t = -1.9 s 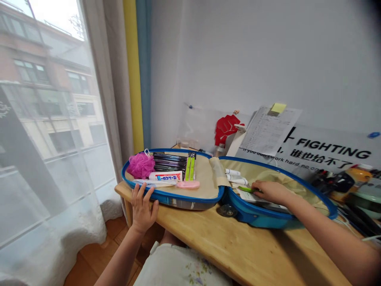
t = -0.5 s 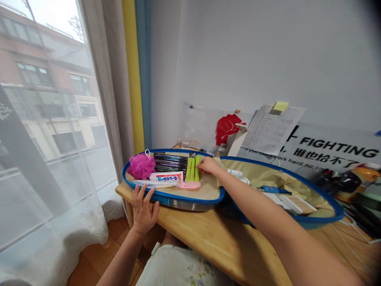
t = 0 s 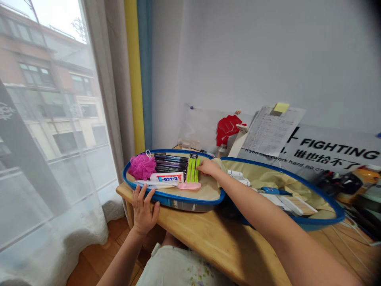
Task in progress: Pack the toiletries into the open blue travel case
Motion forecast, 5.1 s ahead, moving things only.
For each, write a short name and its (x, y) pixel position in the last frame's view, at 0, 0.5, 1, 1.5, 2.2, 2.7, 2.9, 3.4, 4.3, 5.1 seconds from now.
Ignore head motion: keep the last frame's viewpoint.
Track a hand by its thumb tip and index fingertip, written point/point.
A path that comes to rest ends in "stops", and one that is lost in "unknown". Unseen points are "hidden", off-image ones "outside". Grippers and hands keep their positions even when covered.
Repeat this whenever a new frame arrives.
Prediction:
slim white tube: (240, 182) (240, 182) (240, 182) (240, 182) (239, 182) (240, 174) (234, 159) (171, 165) (164, 170) (165, 170)
right hand: (196, 169)/(200, 170) (196, 168)/(200, 169) (204, 155)/(206, 158) (261, 177)/(251, 173) (245, 187)/(241, 181) (248, 177)/(248, 177) (240, 163)/(237, 165) (176, 164)/(178, 165) (170, 170)/(172, 169) (246, 185)/(248, 186)

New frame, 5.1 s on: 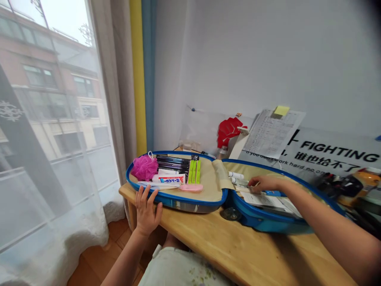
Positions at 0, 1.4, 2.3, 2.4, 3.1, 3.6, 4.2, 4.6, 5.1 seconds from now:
beige tube: (244, 189) (182, 169) (164, 179) stops
small white bottle: (239, 182) (239, 182) (239, 182) (239, 182) (239, 182) (236, 179) (236, 172) (205, 157) (168, 166)
right hand: (248, 186)/(249, 188) (189, 167)/(194, 175) (170, 181)/(175, 179) (169, 181)/(174, 180) (235, 160)/(229, 159) (240, 182)/(237, 178) (238, 178)/(238, 174) (206, 161)/(205, 158) (170, 168)/(171, 164)

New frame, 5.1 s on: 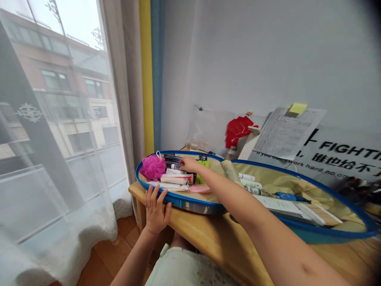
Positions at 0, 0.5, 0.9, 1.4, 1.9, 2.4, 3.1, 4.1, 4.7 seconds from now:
small white bottle: (246, 176) (246, 176) (246, 176) (246, 176) (244, 176) (244, 168) (177, 160) (173, 164) (174, 166)
right hand: (177, 168)/(179, 164) (175, 170)/(176, 166) (176, 168)/(177, 165) (234, 152)/(229, 152) (243, 177)/(243, 174) (244, 171)/(245, 168) (179, 162)/(180, 157) (175, 166)/(176, 162) (232, 158)/(227, 156)

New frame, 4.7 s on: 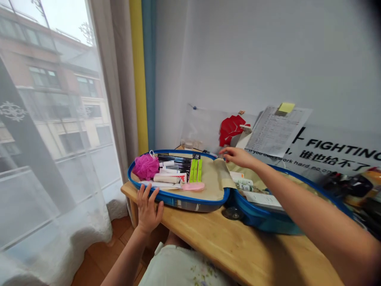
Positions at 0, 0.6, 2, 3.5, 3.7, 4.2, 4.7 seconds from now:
flat white box: (263, 199) (260, 198) (185, 151) (170, 155) stops
long black cylindrical bottle: hidden hidden hidden hidden (275, 208) (273, 194) (190, 173)
right hand: (224, 156)/(219, 154) (282, 205)/(261, 197) (197, 158)/(194, 147) (274, 206)/(259, 196) (281, 218)/(262, 210) (279, 199)/(265, 190) (192, 178)/(190, 167)

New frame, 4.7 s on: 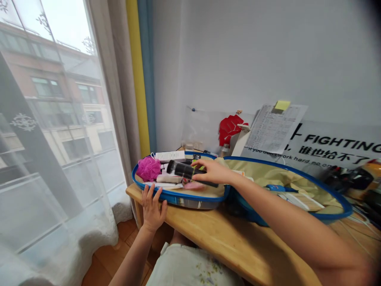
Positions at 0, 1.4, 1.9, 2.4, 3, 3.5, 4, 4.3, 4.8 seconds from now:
long black cylindrical bottle: (190, 172) (169, 184) stops
patterned white tube: (245, 184) (245, 184) (245, 184) (243, 183) (242, 182) (242, 182) (239, 180) (237, 179) (239, 146)
left hand: (163, 199)/(161, 187) (167, 188)/(168, 175) stops
right hand: (193, 177)/(191, 167) (233, 164)/(233, 163) (247, 185)/(248, 183) (247, 181)/(248, 180) (247, 184)/(247, 183) (246, 187)/(246, 183) (236, 185)/(234, 179) (235, 184)/(232, 179) (243, 142)/(240, 140)

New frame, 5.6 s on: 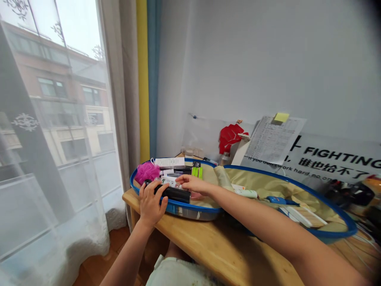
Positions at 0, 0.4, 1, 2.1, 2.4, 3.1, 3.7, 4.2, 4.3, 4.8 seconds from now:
white and pale green tube: (246, 193) (246, 193) (246, 193) (240, 191) (239, 191) (183, 173) (169, 180) (173, 182) stops
right hand: (179, 187)/(176, 181) (171, 179)/(164, 180) (167, 178)/(160, 182) unknown

